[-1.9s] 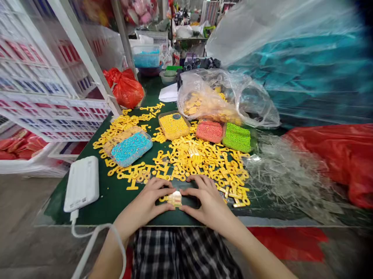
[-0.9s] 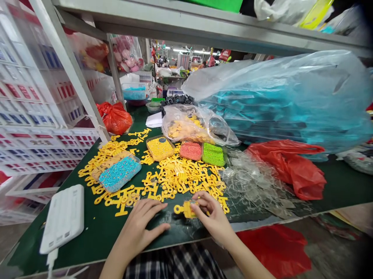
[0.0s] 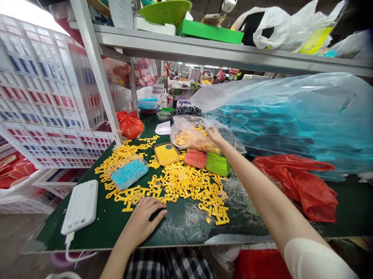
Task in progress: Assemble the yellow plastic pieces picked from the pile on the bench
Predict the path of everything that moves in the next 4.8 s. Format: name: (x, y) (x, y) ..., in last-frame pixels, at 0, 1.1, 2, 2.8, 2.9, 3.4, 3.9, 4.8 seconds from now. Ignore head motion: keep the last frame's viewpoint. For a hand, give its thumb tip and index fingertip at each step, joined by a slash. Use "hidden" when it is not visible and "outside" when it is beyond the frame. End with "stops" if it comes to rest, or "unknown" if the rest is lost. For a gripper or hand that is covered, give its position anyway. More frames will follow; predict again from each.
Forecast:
yellow plastic paddle piece with ring handle: hidden (187, 184) (180, 214) (180, 212) (180, 213) (180, 217) (176, 215) (174, 218)
left hand: (165, 210)/(166, 209) (164, 208)/(164, 209) (176, 179)/(174, 180) (187, 214)/(187, 208) (188, 215)/(186, 212) (171, 194)/(171, 205) (174, 209)/(176, 206) (141, 163)/(141, 165)
right hand: (206, 127)/(209, 127) (184, 186)/(186, 183) (181, 221)/(176, 221) (216, 178)/(222, 182) (217, 177)/(222, 182) (180, 208)/(182, 212) (182, 224)/(176, 223) (182, 224)/(170, 223)

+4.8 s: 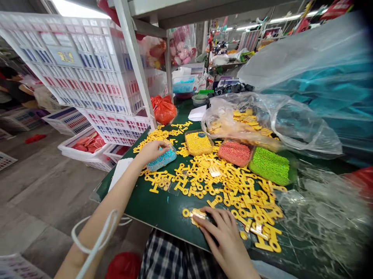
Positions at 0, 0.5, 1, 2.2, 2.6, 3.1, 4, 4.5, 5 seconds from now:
left hand: (169, 149)/(169, 151) (175, 157)/(173, 158) (169, 153)/(165, 153) (203, 207)/(204, 207) (203, 210)/(205, 207) (168, 162)/(167, 164) (197, 149)/(194, 148) (220, 163)/(214, 164) (204, 211)/(203, 211)
right hand: (206, 225)/(192, 219) (205, 225)/(193, 220) (203, 224)/(195, 222) (201, 223)/(198, 222) (202, 223)/(198, 222) (201, 222)/(198, 221) (202, 216)/(202, 219) (202, 218)/(201, 216) (210, 220)/(206, 216)

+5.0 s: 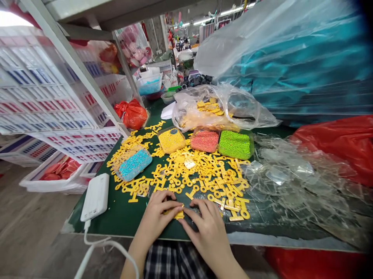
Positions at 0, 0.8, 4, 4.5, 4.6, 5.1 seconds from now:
left hand: (181, 207)/(183, 206) (180, 210)/(184, 205) (218, 135)/(213, 135) (184, 194)/(185, 195) (179, 206)/(181, 207) (179, 215)/(182, 213)
right hand: (184, 214)/(182, 211) (182, 214)/(182, 214) (191, 217)/(185, 222) (189, 221)/(181, 219) stops

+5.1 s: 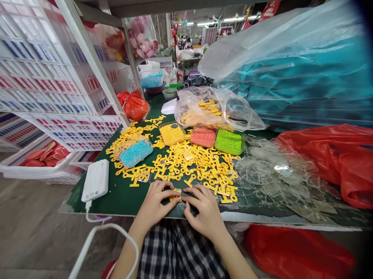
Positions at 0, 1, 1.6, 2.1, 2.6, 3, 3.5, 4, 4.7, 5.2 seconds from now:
yellow plastic paddle piece with ring handle: (176, 196) (174, 195) (174, 195) (174, 195) (174, 195) (175, 195) (175, 195) (175, 194) (176, 193) (191, 199)
left hand: (178, 197)/(180, 196) (211, 157)/(211, 158) (232, 147)/(232, 147) (232, 147)/(232, 147) (236, 147)/(234, 147) (237, 155)/(232, 156) (178, 198)/(177, 199) (178, 199)/(179, 199) (175, 196)/(176, 195) (195, 198)/(197, 187)
right hand: (188, 202)/(180, 200) (191, 195)/(185, 196) (189, 194)/(189, 196) (190, 195)/(187, 197) (190, 196)/(187, 199) (190, 197)/(184, 197) (187, 203)/(180, 201) (186, 202)/(179, 200) (188, 201)/(179, 195) (206, 188)/(190, 192)

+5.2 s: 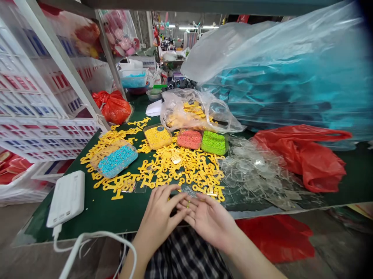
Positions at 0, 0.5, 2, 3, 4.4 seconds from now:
yellow plastic paddle piece with ring handle: (181, 207) (160, 207) (160, 207) (160, 207) (164, 206)
small clear plastic cover: hidden hidden (186, 179) (165, 197) hidden
left hand: (185, 205)/(186, 193) (134, 189)/(133, 182) (130, 193)/(131, 188) (160, 201)/(161, 194) (160, 201)/(165, 197)

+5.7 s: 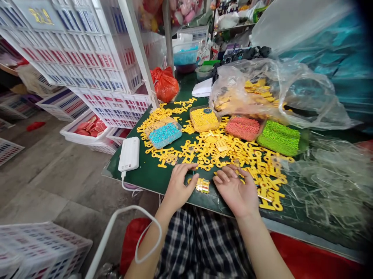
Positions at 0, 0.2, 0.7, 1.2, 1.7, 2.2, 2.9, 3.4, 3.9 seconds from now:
left hand: (197, 174)/(198, 166) (198, 175)/(201, 169) (203, 183)/(209, 181) (202, 180)/(207, 177) (200, 176)/(202, 169) (194, 172)/(197, 168) (192, 168)/(191, 168) stops
right hand: (236, 167)/(238, 173) (238, 167)/(241, 172) (240, 169)/(241, 172) (238, 169)/(240, 172) (238, 169)/(239, 174) (239, 167)/(242, 174) (256, 170)/(258, 174) (258, 168)/(261, 179) (259, 162)/(260, 171)

